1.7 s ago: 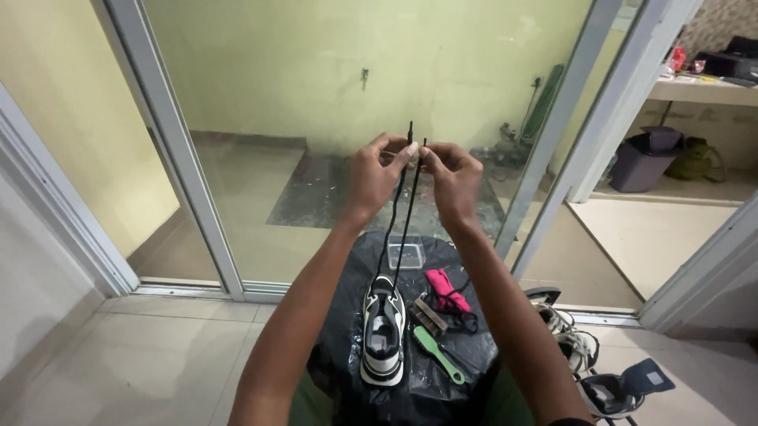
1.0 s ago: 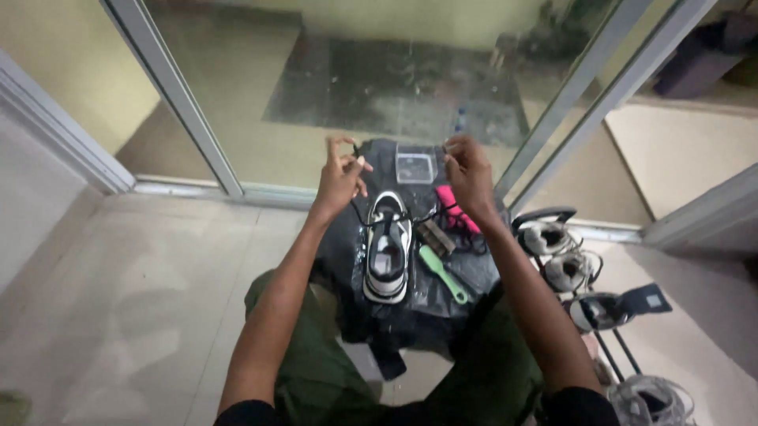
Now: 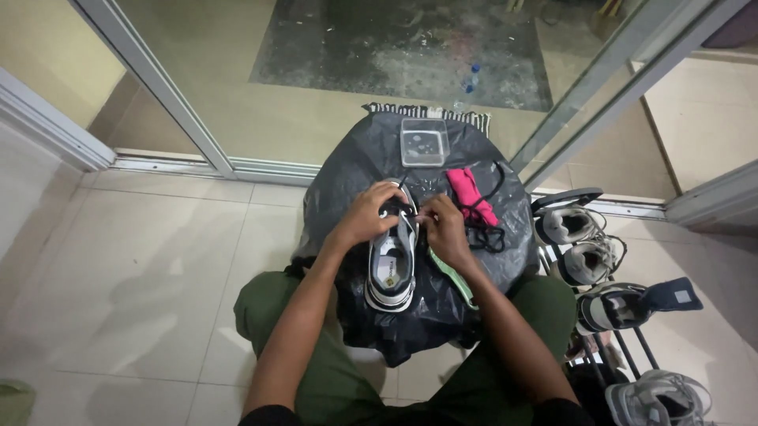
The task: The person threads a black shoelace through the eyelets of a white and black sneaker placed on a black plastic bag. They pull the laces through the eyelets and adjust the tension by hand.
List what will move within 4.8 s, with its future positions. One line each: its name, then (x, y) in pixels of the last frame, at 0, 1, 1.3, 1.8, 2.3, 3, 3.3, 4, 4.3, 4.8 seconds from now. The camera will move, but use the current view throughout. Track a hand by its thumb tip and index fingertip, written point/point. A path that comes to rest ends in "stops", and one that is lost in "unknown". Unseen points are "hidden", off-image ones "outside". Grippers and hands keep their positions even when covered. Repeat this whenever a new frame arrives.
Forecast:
black shoelace: (405, 212) (404, 208) (401, 207) (422, 193) (438, 186) (378, 227) (387, 210) (376, 215) (373, 209) (389, 215)
left hand: (397, 221)/(406, 200) (383, 200)/(393, 182) (386, 192)/(385, 182) (422, 66)/(421, 50) outside (362, 146)/(371, 140) (374, 220)/(379, 209) (372, 213)/(372, 208) (360, 207)/(359, 203) (344, 193)/(357, 180)
right hand: (414, 216)/(421, 216) (422, 213)/(416, 204) (417, 199)/(417, 191) (470, 68)/(478, 56) outside (442, 142)/(429, 141) (394, 212)/(389, 207) (390, 221)/(383, 225) (393, 220)/(386, 226) (426, 202)/(411, 197)

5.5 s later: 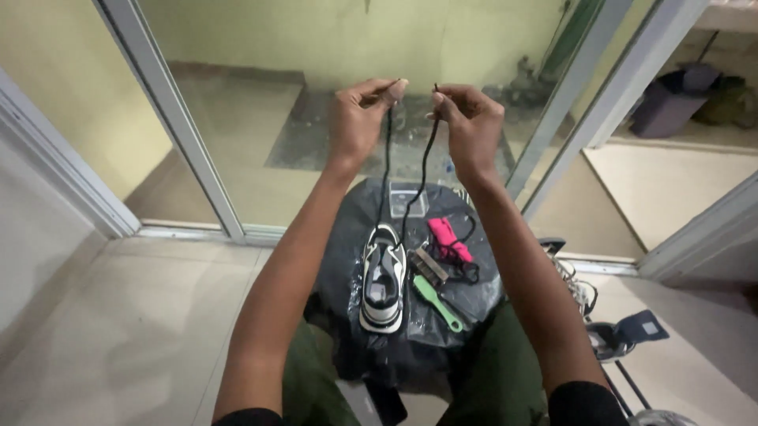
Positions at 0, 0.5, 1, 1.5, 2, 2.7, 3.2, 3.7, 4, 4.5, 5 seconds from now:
black shoelace: (400, 189) (407, 169) (398, 198) (397, 239) (381, 237) (372, 242) (373, 239) (369, 241) (352, 239) (369, 241) (354, 250)
left hand: (406, 85)/(405, 86) (437, 55)/(430, 46) (384, 92)/(384, 99) (380, 255)/(378, 233) (369, 248)/(361, 234) (366, 253)/(368, 247) (367, 241)/(368, 243) (357, 240)/(359, 239) (330, 230)/(329, 232) (367, 250)/(369, 245) (324, 261)/(323, 259)
right hand: (433, 93)/(433, 91) (442, 59)/(441, 60) (436, 95)/(436, 94) (412, 225)/(408, 219) (390, 245)/(389, 241) (379, 248)/(380, 245) (375, 246)/(375, 244) (382, 249)/(376, 251) (380, 258)/(377, 246) (393, 260)/(385, 252) (403, 257)/(402, 253)

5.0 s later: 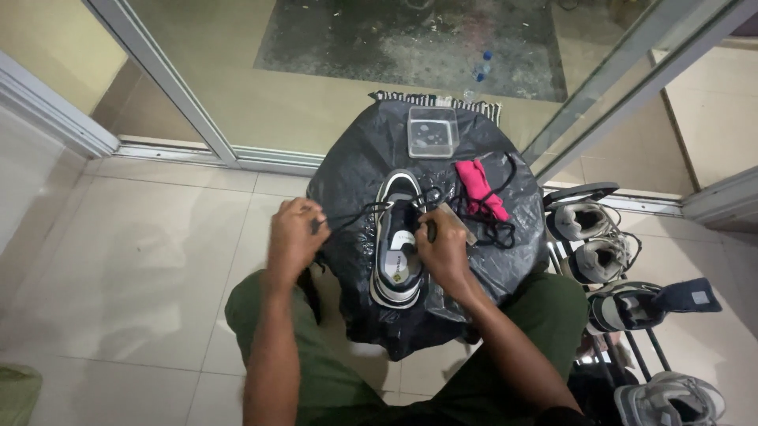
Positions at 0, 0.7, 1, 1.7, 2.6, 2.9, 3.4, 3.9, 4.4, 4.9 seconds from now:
black shoelace: (361, 213) (382, 207) (364, 214) (376, 209) (367, 215) (367, 215) (369, 211) (371, 198) (404, 209) (368, 202)
left hand: (323, 227)/(322, 225) (376, 220)/(381, 214) (341, 249)/(339, 252) (372, 226)/(376, 221) (356, 245)/(354, 242) (356, 252)/(352, 248) (361, 218)/(350, 192) (335, 164)/(325, 157) (408, 223)/(408, 222) (323, 180)/(328, 185)
right hand: (424, 225)/(422, 220) (422, 226)/(418, 222) (425, 228)/(421, 223) (423, 227)/(419, 223) (424, 228)/(420, 224) (424, 228)/(420, 224) (425, 228)/(421, 223) (424, 229)/(420, 225) (412, 230)/(405, 201) (460, 204)/(454, 200)

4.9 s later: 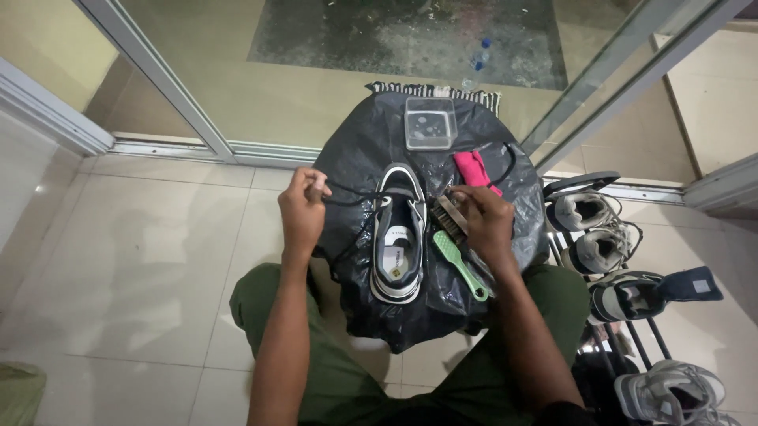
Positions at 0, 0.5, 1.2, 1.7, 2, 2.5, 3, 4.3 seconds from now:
black shoelace: (365, 196) (408, 202) (415, 200) (409, 208) (410, 207) (412, 207) (411, 205) (431, 201)
left hand: (319, 175)/(324, 179) (396, 205)/(403, 191) (417, 190)/(427, 187) (399, 214)/(405, 208) (400, 211)/(405, 205) (400, 215)/(407, 209) (400, 215)/(406, 210) (379, 214)/(379, 205)
right hand: (458, 197)/(452, 193) (436, 208)/(434, 198) (425, 205)/(428, 192) (423, 218)/(421, 209) (419, 219)/(418, 208) (419, 217)/(420, 206) (417, 215)/(412, 201) (473, 213)/(470, 201)

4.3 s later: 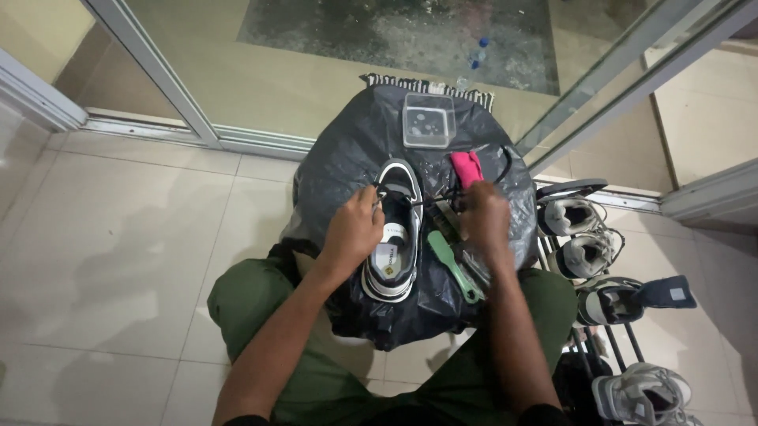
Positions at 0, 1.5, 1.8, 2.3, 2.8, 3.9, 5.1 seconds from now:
black shoelace: (426, 200) (424, 203) (431, 199) (455, 192) (412, 205) (395, 199) (390, 203)
right hand: (468, 214)/(466, 201) (444, 205)/(440, 199) (471, 192)/(466, 184) (523, 168)/(525, 158) (416, 220)/(406, 214) (390, 205)/(392, 193) (390, 212)/(391, 210)

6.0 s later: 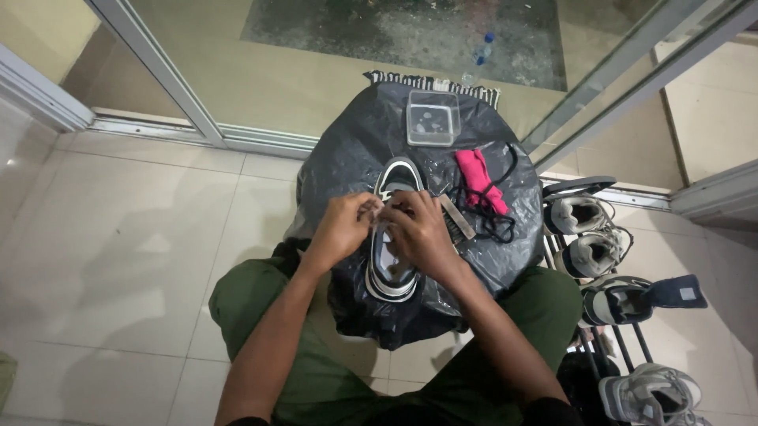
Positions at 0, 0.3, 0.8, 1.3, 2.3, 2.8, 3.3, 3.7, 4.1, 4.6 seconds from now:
black shoelace: (385, 206) (384, 205) (366, 216) (383, 212) (366, 220) (386, 210) (368, 220) (386, 208) (386, 209) (378, 217)
left hand: (374, 213)/(382, 206) (365, 214)/(374, 213) (342, 217)/(347, 216) (375, 210)/(381, 208) (347, 235)/(336, 234) (379, 221)/(381, 215) (344, 250)/(340, 247) (379, 220)/(377, 221) (382, 223)/(382, 219) (367, 240)/(365, 232)
right hand: (391, 222)/(382, 212) (393, 221)/(387, 219) (400, 217)/(394, 220) (399, 214)/(391, 218) (408, 214)/(397, 220) (406, 218)/(395, 220) (408, 217)/(396, 219) stops

